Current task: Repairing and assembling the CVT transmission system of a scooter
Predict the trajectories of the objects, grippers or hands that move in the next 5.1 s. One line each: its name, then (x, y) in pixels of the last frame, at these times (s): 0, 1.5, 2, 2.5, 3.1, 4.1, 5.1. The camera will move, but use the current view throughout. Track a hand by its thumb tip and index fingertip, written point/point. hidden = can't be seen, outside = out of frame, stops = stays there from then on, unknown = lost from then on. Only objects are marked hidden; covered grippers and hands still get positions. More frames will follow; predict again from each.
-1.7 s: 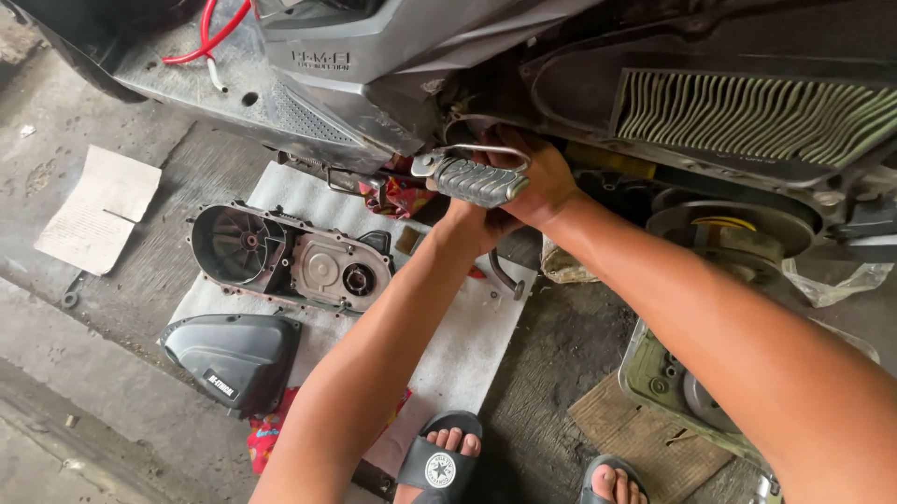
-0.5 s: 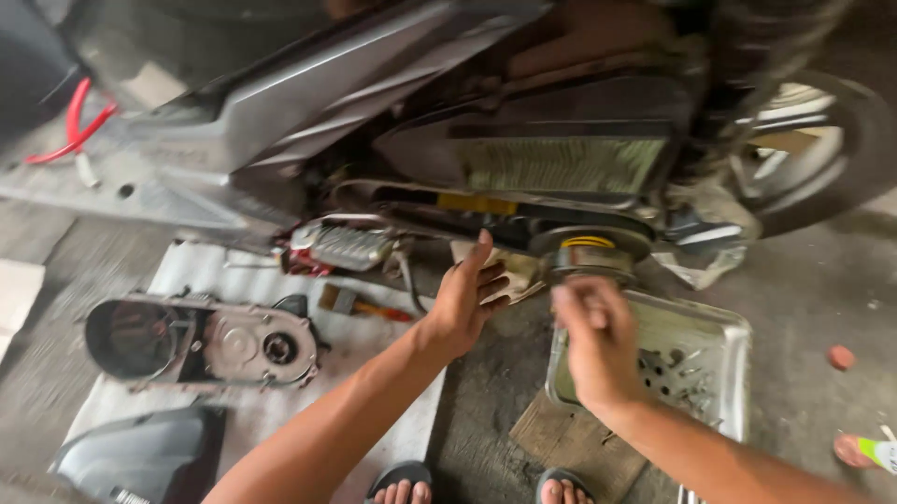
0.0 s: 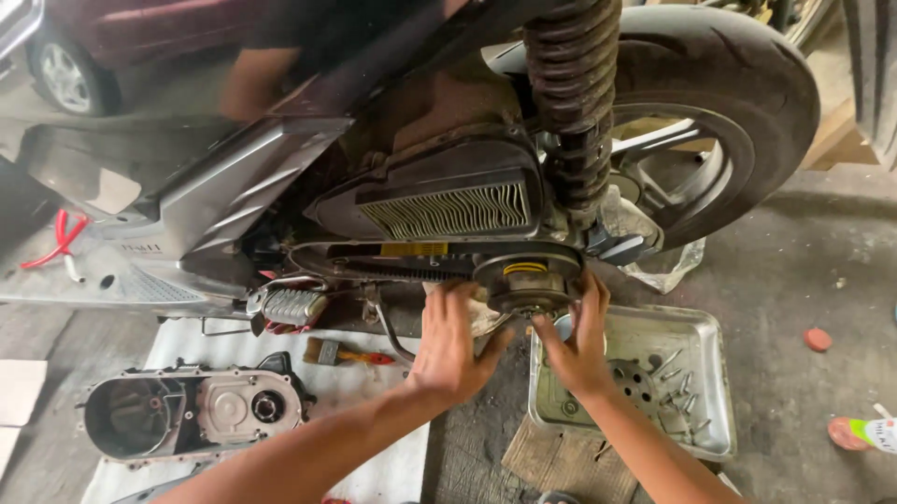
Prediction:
left hand: (514, 332)/(481, 286) (480, 275)/(492, 267) (475, 274)/(479, 256) (471, 282)/(487, 274) (458, 269)/(475, 257) (466, 268)/(462, 264) (458, 285)/(487, 282)
right hand: (527, 312)/(574, 260) (606, 285)/(584, 279) (601, 284)/(582, 295) (595, 282)/(576, 280) (611, 275)/(579, 294) (613, 285)/(574, 269) (596, 281)/(559, 269)

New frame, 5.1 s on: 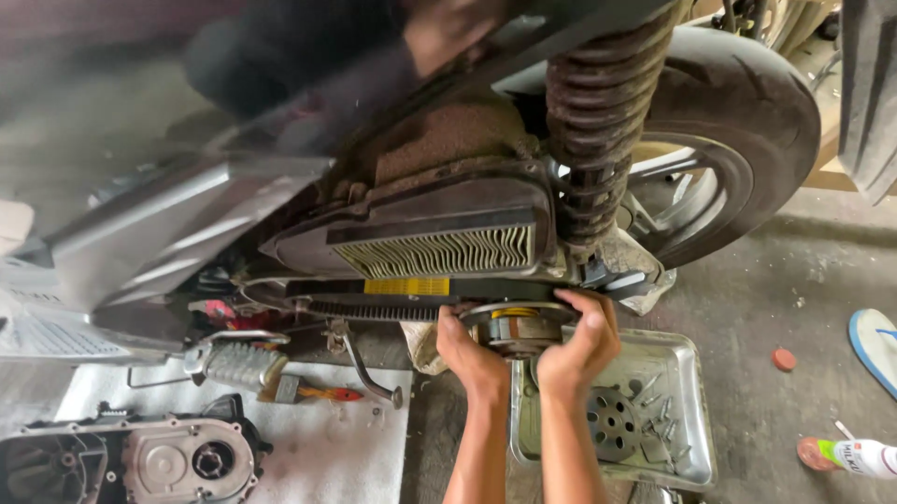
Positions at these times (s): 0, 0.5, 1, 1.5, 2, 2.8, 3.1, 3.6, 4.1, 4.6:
round clutch pulley assembly: (519, 326) (517, 333) (522, 335) (526, 346) (538, 322) (536, 308) (535, 301) (533, 293) stops
black drive belt with yellow label: (406, 286) (406, 286) (406, 286) (410, 338) (422, 305) (430, 295) (432, 296) (398, 310) stops
left hand: (448, 317)/(478, 310) (442, 317)/(481, 313) (488, 297)/(442, 311) (458, 292)/(451, 307) (481, 277)/(465, 287) (456, 285)/(427, 306) (333, 280)/(314, 300) (323, 287)/(297, 312) (314, 262)/(308, 275) (318, 269)/(321, 279)
right hand: (600, 315)/(557, 297) (612, 311)/(573, 324) (571, 322)/(552, 321) (465, 348)/(572, 317) (499, 326)/(578, 314) (489, 294)/(556, 294) (499, 299)/(571, 297) (497, 292)/(577, 290) (500, 293)/(574, 292) (509, 293)/(575, 290)

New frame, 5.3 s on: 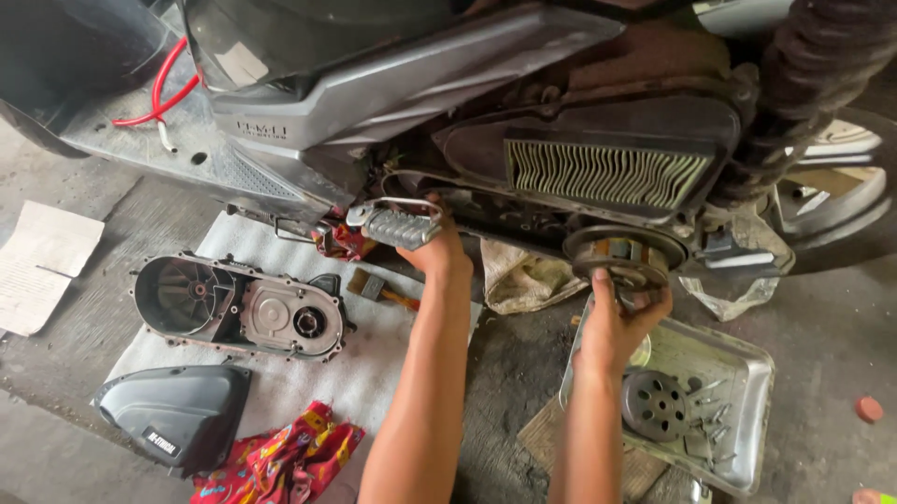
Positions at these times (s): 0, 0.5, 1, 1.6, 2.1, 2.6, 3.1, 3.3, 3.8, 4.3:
black drive belt with yellow label: (507, 235) (509, 230) (542, 226) (554, 194) (553, 220) (554, 221) (545, 216) stops
left hand: (436, 204)/(422, 202) (423, 256)/(422, 247) (422, 211)/(408, 216) (430, 218)/(409, 220) (461, 273)/(456, 282) (466, 254)/(462, 253) (455, 228)/(456, 226) (466, 221)/(466, 219) (398, 248)/(399, 245) (377, 253)/(379, 249)
right hand: (598, 265)/(665, 280) (468, 269)/(470, 264) (453, 196)/(468, 178) (456, 201)/(461, 200) (443, 252)/(462, 225) (471, 217)/(468, 202) (461, 182)/(471, 172) (438, 176)/(449, 166) (452, 177)/(466, 166) (447, 171)/(461, 157)

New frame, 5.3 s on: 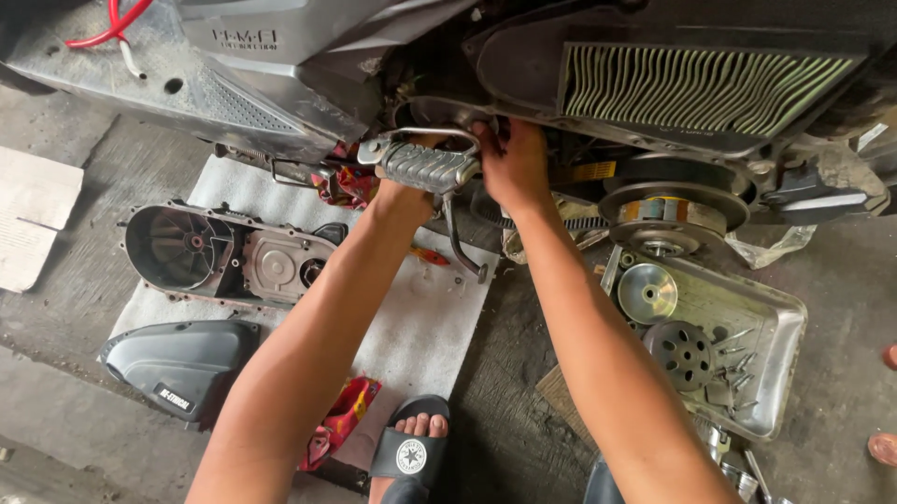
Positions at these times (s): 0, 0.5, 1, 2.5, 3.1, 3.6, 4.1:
round variator pulley: (446, 123) (454, 135) (445, 223) (404, 332) (410, 355) (400, 341) (400, 341)
shiny metal bushing: hidden hidden hidden (449, 315) (433, 340) stops
left hand: (361, 235)/(363, 230) (437, 182)/(438, 177) (438, 189)/(438, 182) (376, 326)/(382, 325) (415, 301)/(403, 282) (446, 204)/(456, 195) (412, 207)/(420, 201)
right hand: (472, 125)/(483, 107) (472, 154)/(486, 113) (453, 218)/(486, 178) (451, 317)/(457, 307) (486, 152)/(496, 131) (513, 122)/(499, 104) (482, 138)/(481, 129)

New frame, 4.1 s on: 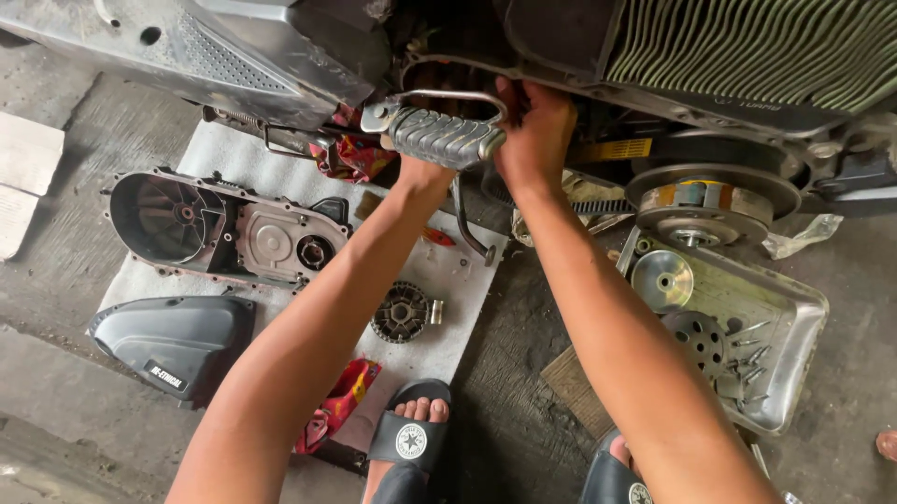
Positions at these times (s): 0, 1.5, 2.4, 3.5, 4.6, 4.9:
metal ramp plate: hidden (421, 284) (347, 336) (337, 333) stops
red patterned cloth: (336, 403) (336, 403) (336, 403) (336, 403) (240, 427) (235, 411)
left hand: (417, 173)/(426, 166) (410, 285)/(405, 285) (334, 337)/(333, 334) (327, 334)/(315, 328) (315, 393)/(313, 371) (320, 373)/(308, 357)
right hand: (498, 95)/(497, 84) (454, 276)/(456, 269) (477, 225)/(476, 218) (445, 240)/(456, 239) (480, 310)/(479, 301) (452, 310)/(449, 296)

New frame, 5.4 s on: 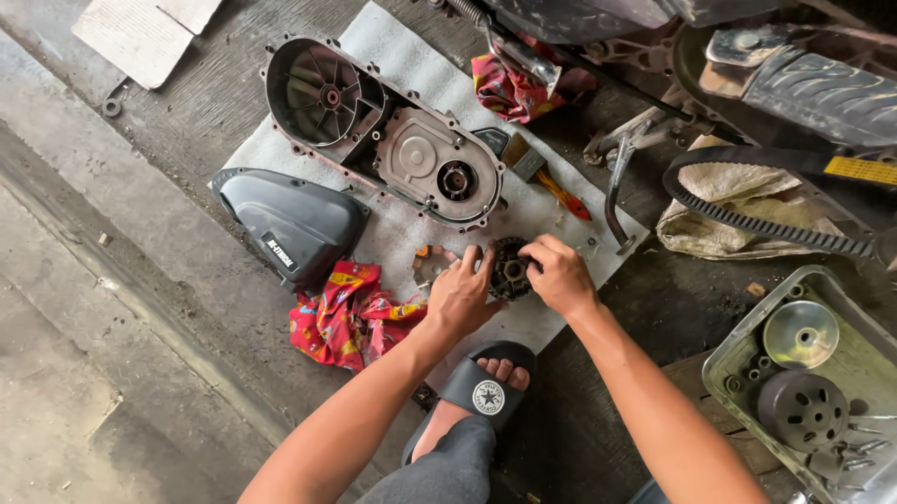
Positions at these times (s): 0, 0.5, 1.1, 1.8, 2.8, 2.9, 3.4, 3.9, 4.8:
round variator pulley: (507, 269) (512, 270) (527, 274) (526, 277) (521, 277) (522, 275) (512, 270) (518, 275) (518, 275)
metal ramp plate: (432, 267) (432, 267) (432, 267) (432, 267) (432, 267) (432, 267) (437, 270) (435, 274) (468, 291)
small orange slide piece: (583, 267) (583, 267) (583, 267) (583, 267) (583, 267) (583, 267) (583, 267) (583, 267) (602, 287)
left hand: (499, 309)/(490, 244) (498, 306)/(489, 246) (516, 270)/(517, 262) (524, 262)/(527, 258) (510, 271)/(512, 255) (508, 274)/(511, 253) (451, 303)/(446, 294) (421, 271)/(414, 244) (459, 292)/(451, 270)
right hand: (532, 263)/(522, 252) (543, 264)/(534, 246) (560, 304)/(564, 285) (538, 280)/(540, 281) (544, 274)/(544, 262) (533, 268)/(531, 254) (521, 261)/(526, 255) (596, 250)/(592, 239) (583, 285)/(589, 277)

